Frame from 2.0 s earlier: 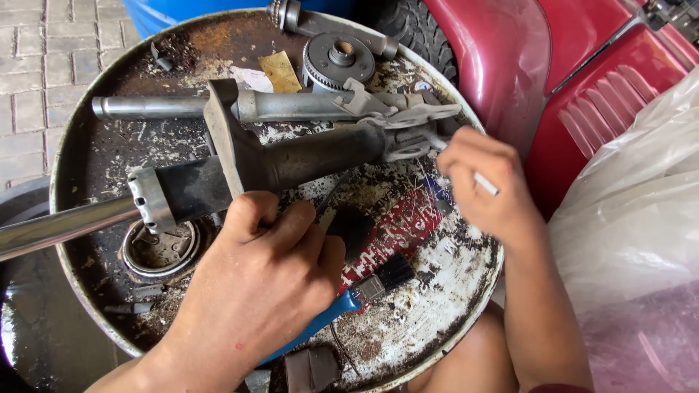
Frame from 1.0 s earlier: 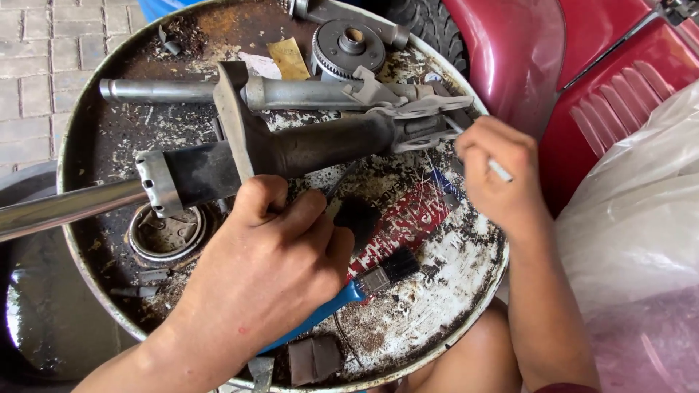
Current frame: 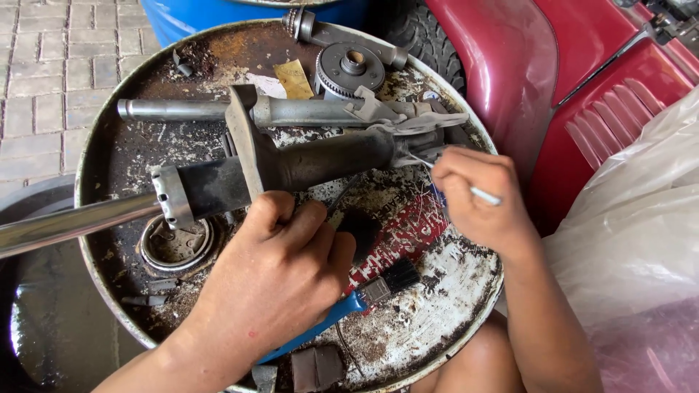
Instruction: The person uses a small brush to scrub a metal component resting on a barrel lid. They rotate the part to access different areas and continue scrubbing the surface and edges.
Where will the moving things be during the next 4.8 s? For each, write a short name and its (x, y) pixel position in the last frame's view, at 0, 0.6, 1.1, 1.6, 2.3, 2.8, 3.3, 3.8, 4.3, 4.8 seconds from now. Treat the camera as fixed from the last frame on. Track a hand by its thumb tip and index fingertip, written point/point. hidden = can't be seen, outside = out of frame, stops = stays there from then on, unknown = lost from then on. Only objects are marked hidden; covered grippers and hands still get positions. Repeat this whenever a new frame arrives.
small thin white-handled brush: (454, 179) (489, 147) (459, 165) (466, 159) (473, 151) (495, 145) (479, 158) stops
left hand: (330, 239)/(316, 260) (334, 243)/(310, 269) (339, 237)/(313, 269) (343, 238)/(316, 270) (339, 237)/(312, 273) (338, 234)/(313, 272) (346, 238)/(312, 273) (354, 243)/(313, 272) stops
right hand: (458, 169)/(449, 192) (490, 140)/(471, 157) (463, 154)/(438, 164) (470, 153)/(454, 170) (482, 144)/(461, 161) (492, 137)/(474, 156) (481, 149)/(468, 168) (482, 151)/(467, 169) (487, 146)/(460, 145) (477, 141)/(460, 126)

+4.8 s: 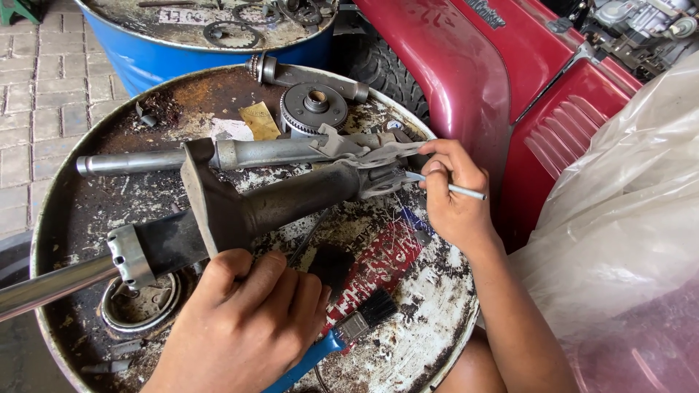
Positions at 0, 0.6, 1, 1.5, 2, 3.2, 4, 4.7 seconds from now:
small thin white-handled brush: (443, 186) (436, 190) (438, 184) (428, 192) (428, 195) (439, 173) (457, 158) (469, 164)
left hand: (322, 279)/(284, 313) (320, 275)/(284, 316) (320, 275)/(282, 316) (320, 276)/(284, 316) (313, 273)/(283, 313) (301, 274)/(285, 312) (302, 271)/(282, 315) (307, 270)/(285, 313)
right hand: (436, 166)/(419, 154) (429, 170)/(406, 157) (426, 159)/(411, 154) (411, 165)/(394, 162) (420, 176)/(396, 180) (424, 155)/(401, 155) (450, 149)/(432, 157) (463, 152)/(448, 156)

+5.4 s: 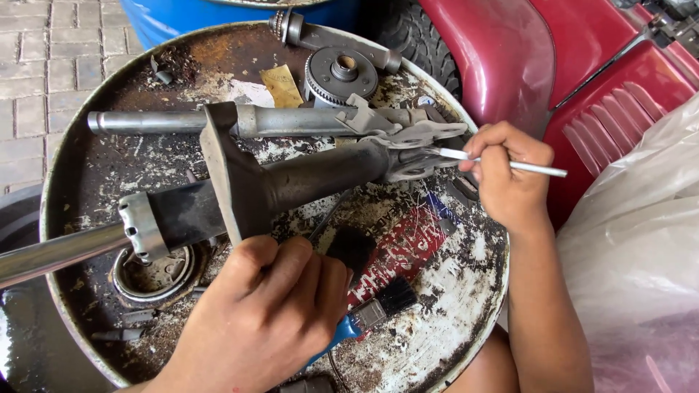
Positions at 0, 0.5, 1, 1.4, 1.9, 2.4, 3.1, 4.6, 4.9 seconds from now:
small thin white-handled brush: (495, 163) (506, 153) (498, 161) (495, 157) (465, 184) (457, 188) (473, 186) (448, 200) (454, 195)
right hand: (492, 141)/(471, 150) (499, 138)/(478, 147) (492, 143)/(471, 155) (484, 143)/(464, 157) (456, 160)/(440, 180) (449, 169)/(434, 188) (459, 164)/(444, 184) (438, 170)/(425, 192) (440, 164)/(425, 181)

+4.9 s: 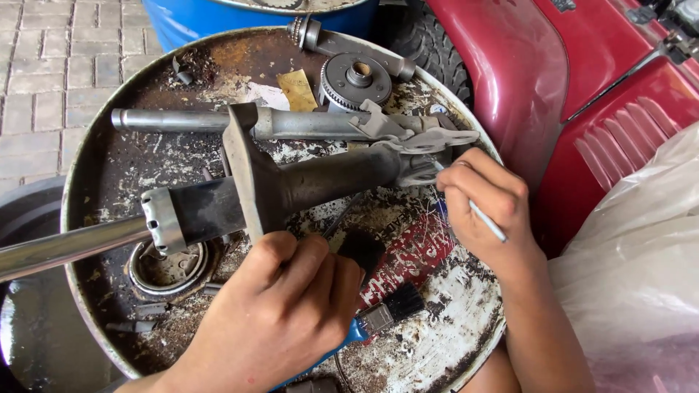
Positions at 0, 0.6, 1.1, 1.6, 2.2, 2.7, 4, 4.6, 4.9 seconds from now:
small thin white-handled brush: (469, 201) (466, 194) (455, 201) (453, 206) (461, 203) (467, 201) (480, 174) (476, 178) (498, 157)
right hand: (455, 169)/(439, 186) (441, 173)/(452, 174) (428, 182)/(436, 173) (435, 178)/(431, 178) (439, 180)/(437, 183) (438, 182)/(450, 168) (458, 166)/(452, 173) (455, 167)/(450, 181) (474, 149)/(466, 160)

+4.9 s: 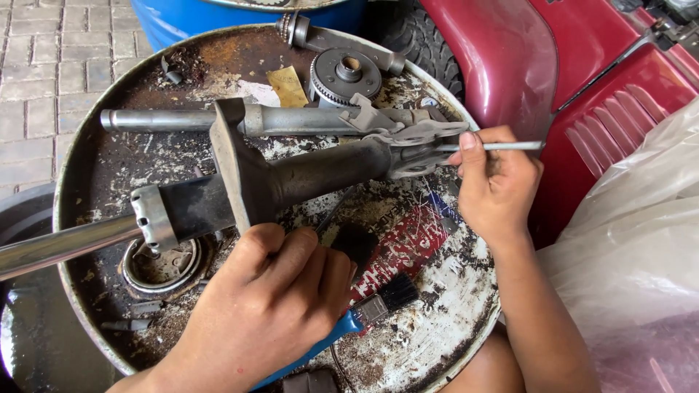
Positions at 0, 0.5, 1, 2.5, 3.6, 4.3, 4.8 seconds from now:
small thin white-handled brush: (487, 146) (466, 170) (472, 164) (462, 182) (463, 186) (475, 165) (430, 186)
right hand: (463, 139)/(456, 150) (451, 161)/(441, 169) (460, 156)/(453, 163) (440, 172)/(431, 184) (452, 173)/(443, 173) (456, 153)/(453, 136) (415, 181)/(411, 172)

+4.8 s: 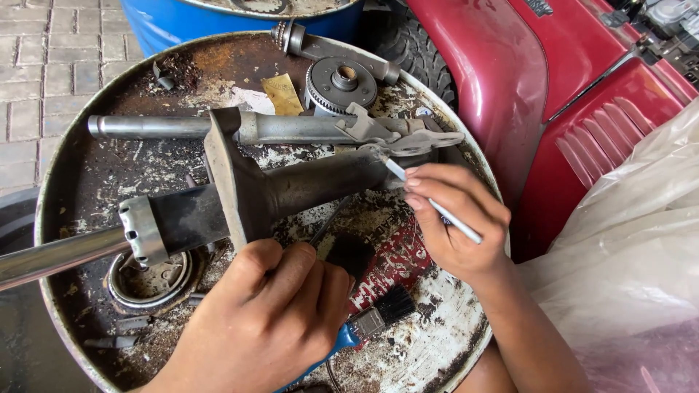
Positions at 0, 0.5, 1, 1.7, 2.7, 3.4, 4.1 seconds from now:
small thin white-handled brush: (429, 198) (433, 208) (441, 207) (450, 207) (442, 195) (434, 216) (443, 199)
right hand: (414, 192)/(410, 182) (415, 195)/(410, 187) (414, 196)/(413, 192) (422, 190)/(420, 189) (418, 192)/(417, 184) (411, 211)/(413, 201) (421, 191)/(419, 172)

